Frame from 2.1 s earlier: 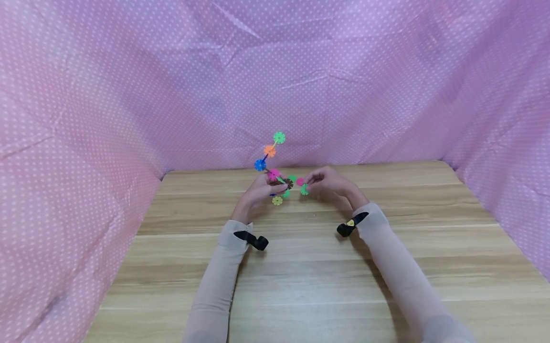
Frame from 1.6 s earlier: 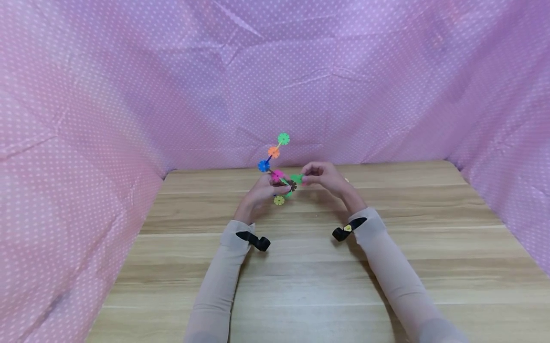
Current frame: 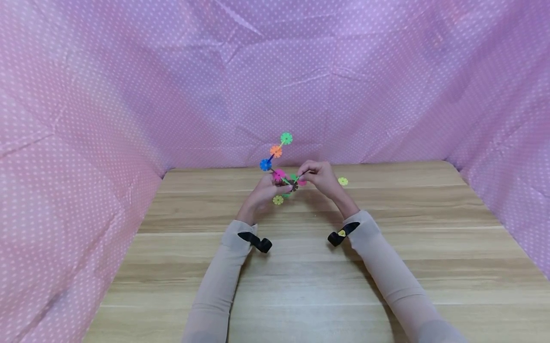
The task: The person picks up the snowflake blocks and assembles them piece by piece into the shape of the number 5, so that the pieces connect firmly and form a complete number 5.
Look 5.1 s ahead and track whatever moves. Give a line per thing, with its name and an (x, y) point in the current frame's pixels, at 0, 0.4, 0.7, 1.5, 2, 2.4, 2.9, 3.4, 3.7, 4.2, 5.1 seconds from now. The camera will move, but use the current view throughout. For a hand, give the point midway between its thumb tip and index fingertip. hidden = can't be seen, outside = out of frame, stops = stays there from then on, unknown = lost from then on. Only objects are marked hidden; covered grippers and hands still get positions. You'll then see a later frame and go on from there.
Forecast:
green snowflake block: (300, 177) (300, 175) (299, 174) hidden hidden (296, 188) (296, 188) (294, 186) (295, 183) (292, 182) (294, 178)
yellow snowflake block: (343, 181) (343, 181) (343, 181) (343, 181) (343, 181) (343, 181) (344, 184) (336, 189) (323, 185) (306, 176) (302, 174)
right hand: (296, 177) (298, 174) (296, 174) (305, 177) (335, 177) (343, 181) (343, 185) (336, 189) (323, 183) (308, 175) (304, 174)

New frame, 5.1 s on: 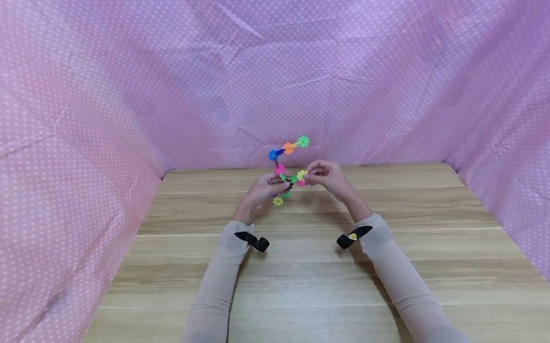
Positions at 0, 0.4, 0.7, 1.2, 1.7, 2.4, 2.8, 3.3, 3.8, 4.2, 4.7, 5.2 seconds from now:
yellow snowflake block: (302, 175) (302, 175) (302, 176) (302, 177) (302, 178) (299, 178) (298, 177) (296, 177) (295, 179) stops
right hand: (304, 175) (305, 174) (304, 174) (304, 177) (303, 176) (301, 176) (300, 176) (305, 178) (312, 179) stops

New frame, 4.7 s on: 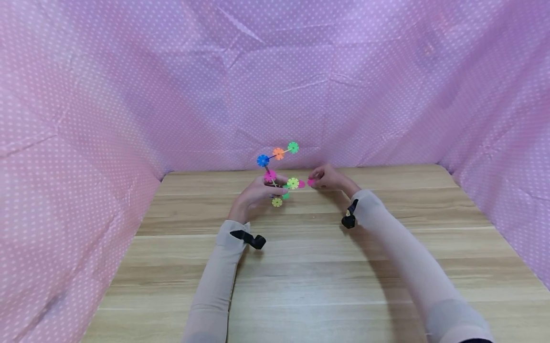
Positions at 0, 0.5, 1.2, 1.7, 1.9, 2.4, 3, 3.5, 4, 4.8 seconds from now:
yellow snowflake block: (293, 183) (292, 183) (291, 180) (289, 178) (288, 176) stops
pink snowflake block: (312, 182) (314, 183) (312, 180) (305, 175) (301, 174) stops
left hand: (286, 188) (285, 188) (284, 185) (281, 183) (280, 181) (280, 178) stops
right hand: (310, 183) (312, 184) (313, 180) (304, 175) (301, 174) (299, 176) stops

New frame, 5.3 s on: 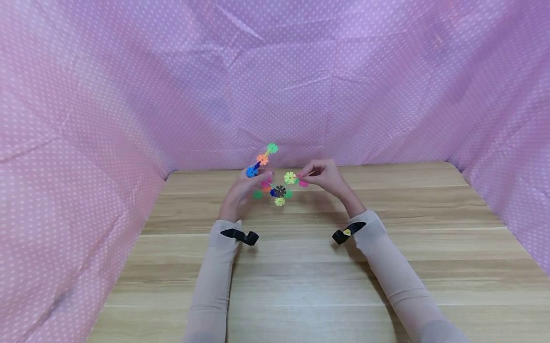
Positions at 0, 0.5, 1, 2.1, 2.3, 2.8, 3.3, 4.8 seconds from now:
multicolored snowflake block chain: (265, 185) (266, 212) (269, 218) (275, 215) stops
green snowflake block: (285, 185) (284, 206) (286, 211) (291, 206) stops
yellow snowflake block: (290, 178) (285, 198) (286, 202) (290, 197) stops
pink snowflake block: (300, 176) (294, 192) stops
left hand: (268, 170) (247, 166) (287, 194) stops
right hand: (299, 178) (292, 195) (291, 197) (304, 179) (305, 181) (303, 184) (303, 185) (298, 179)

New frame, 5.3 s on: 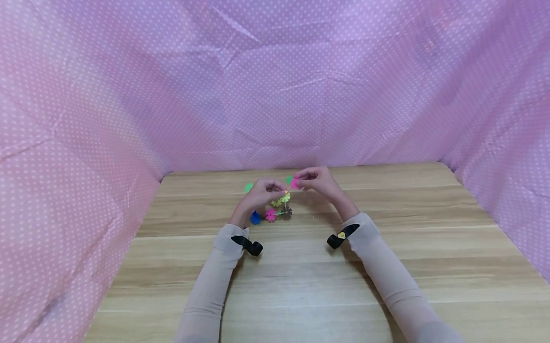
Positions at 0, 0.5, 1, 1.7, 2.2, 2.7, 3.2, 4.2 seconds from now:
yellow snowflake block: (285, 197) (284, 196) (285, 199) (281, 203) (282, 204) (281, 204) (280, 203) (275, 202)
pink snowflake block: (296, 183) (295, 183) (294, 184) (291, 188) (291, 190) (290, 191) (290, 190) (282, 184)

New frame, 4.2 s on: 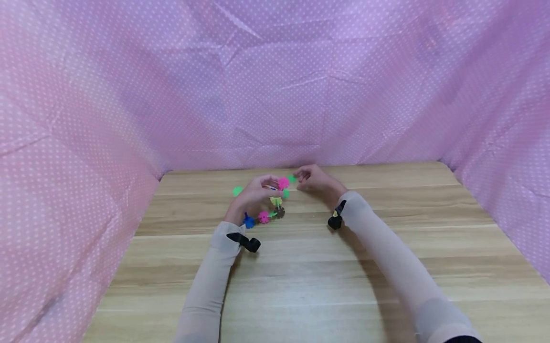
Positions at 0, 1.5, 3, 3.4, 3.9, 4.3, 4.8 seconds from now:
green snowflake block: (292, 178) (305, 191) (295, 181) (296, 179) (295, 182) (293, 183) (292, 185)

